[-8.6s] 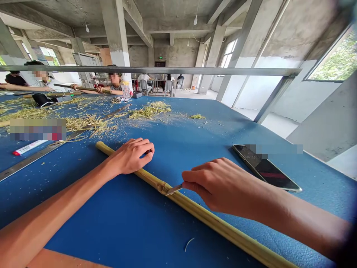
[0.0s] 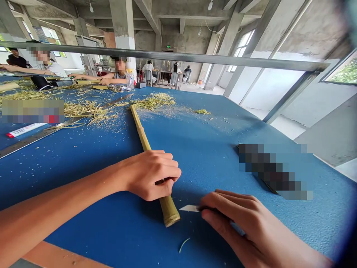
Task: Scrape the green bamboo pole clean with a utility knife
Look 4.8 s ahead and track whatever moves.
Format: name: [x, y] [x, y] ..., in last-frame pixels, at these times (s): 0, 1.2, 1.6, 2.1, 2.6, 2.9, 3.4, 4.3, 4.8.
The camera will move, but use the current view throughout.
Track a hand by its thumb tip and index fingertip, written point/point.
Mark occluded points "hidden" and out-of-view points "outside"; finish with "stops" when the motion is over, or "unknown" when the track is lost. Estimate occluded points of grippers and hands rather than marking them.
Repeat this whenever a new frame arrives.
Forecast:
green bamboo pole: [145, 143] [156, 138] [156, 134] [150, 134] [148, 137] [148, 136] [149, 137] [145, 136] [146, 138]
utility knife: [200, 209] [186, 185] [190, 182] [176, 209] [174, 207] [182, 206] [177, 207] [172, 211] [175, 213]
left hand: [171, 182]/[165, 186] [181, 183]/[168, 186] [172, 175]/[156, 178] [181, 163]/[184, 164] [167, 165]/[188, 164] [165, 165]/[187, 164] [165, 165]/[186, 163] [165, 168]/[188, 162] [163, 168]/[188, 162]
right hand: [203, 215]/[207, 227] [189, 195]/[196, 198] [197, 186]/[197, 198] [183, 204]/[198, 220] [182, 203]/[198, 217] [189, 207]/[204, 222] [185, 205]/[202, 216] [179, 211]/[191, 222] [183, 212]/[197, 225]

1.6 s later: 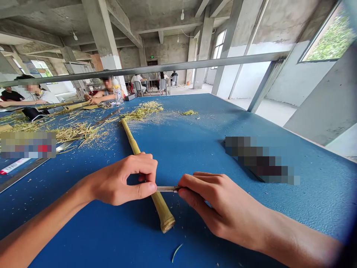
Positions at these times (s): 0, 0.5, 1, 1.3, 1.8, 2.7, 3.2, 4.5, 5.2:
green bamboo pole: [136, 149] [135, 148] [135, 150] [135, 149] [136, 151] [133, 150] [133, 152] [126, 156] [125, 157]
utility knife: [174, 189] [165, 219] [164, 217] [170, 215] [167, 216] [163, 221] [165, 224] [161, 229] [173, 254]
left hand: [155, 186]/[141, 191] [168, 171]/[173, 170] [157, 175]/[178, 170] [155, 175]/[177, 169] [155, 175]/[176, 169] [157, 178]/[178, 167] [154, 178]/[178, 168] [156, 181]/[175, 163] [152, 179]/[173, 170]
right hand: [180, 192]/[184, 203] [170, 213]/[187, 226] [170, 211]/[188, 223] [177, 215]/[194, 227] [174, 213]/[192, 221] [169, 220]/[183, 229] [172, 221]/[187, 231] [167, 229]/[184, 243] [181, 244]/[198, 256]

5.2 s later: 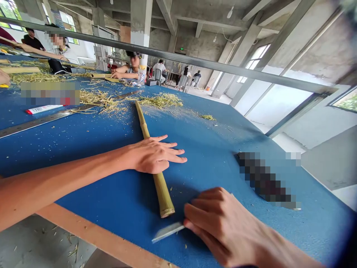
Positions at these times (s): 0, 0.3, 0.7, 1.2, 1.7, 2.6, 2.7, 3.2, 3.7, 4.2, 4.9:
utility knife: [178, 226] [180, 202] [171, 204] [174, 205] [185, 207] [169, 206] [171, 207] [165, 208] [166, 209] [167, 210] [170, 233]
left hand: [166, 162]/[187, 161] [166, 162]/[187, 162] [163, 162]/[186, 162] [162, 161]/[186, 163] [157, 162]/[182, 164] [161, 162]/[185, 163] [160, 161]/[184, 163] stops
right hand: [189, 221]/[200, 235] [190, 204]/[194, 218] [180, 206]/[189, 221] [181, 205]/[190, 220] [196, 210]/[198, 226] [178, 206]/[186, 221] [180, 212]/[190, 229] [180, 211]/[183, 226] [179, 215]/[182, 230] [183, 212]/[183, 228] [182, 229]/[191, 240]

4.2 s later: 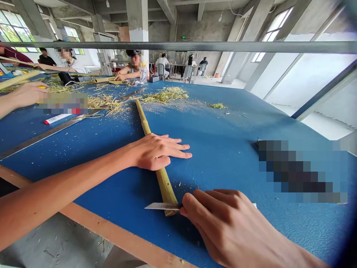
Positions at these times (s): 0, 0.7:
utility knife: [175, 206] [179, 229]
right hand: [191, 208]/[193, 224] [190, 226]/[202, 237]

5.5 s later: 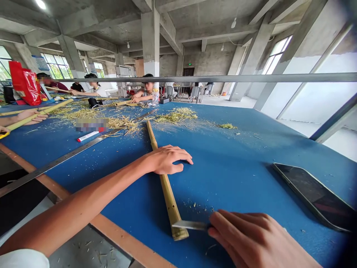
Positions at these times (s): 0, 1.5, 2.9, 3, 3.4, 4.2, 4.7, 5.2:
utility knife: hidden hidden hidden hidden [193, 228] [188, 219] [191, 222] [190, 221]

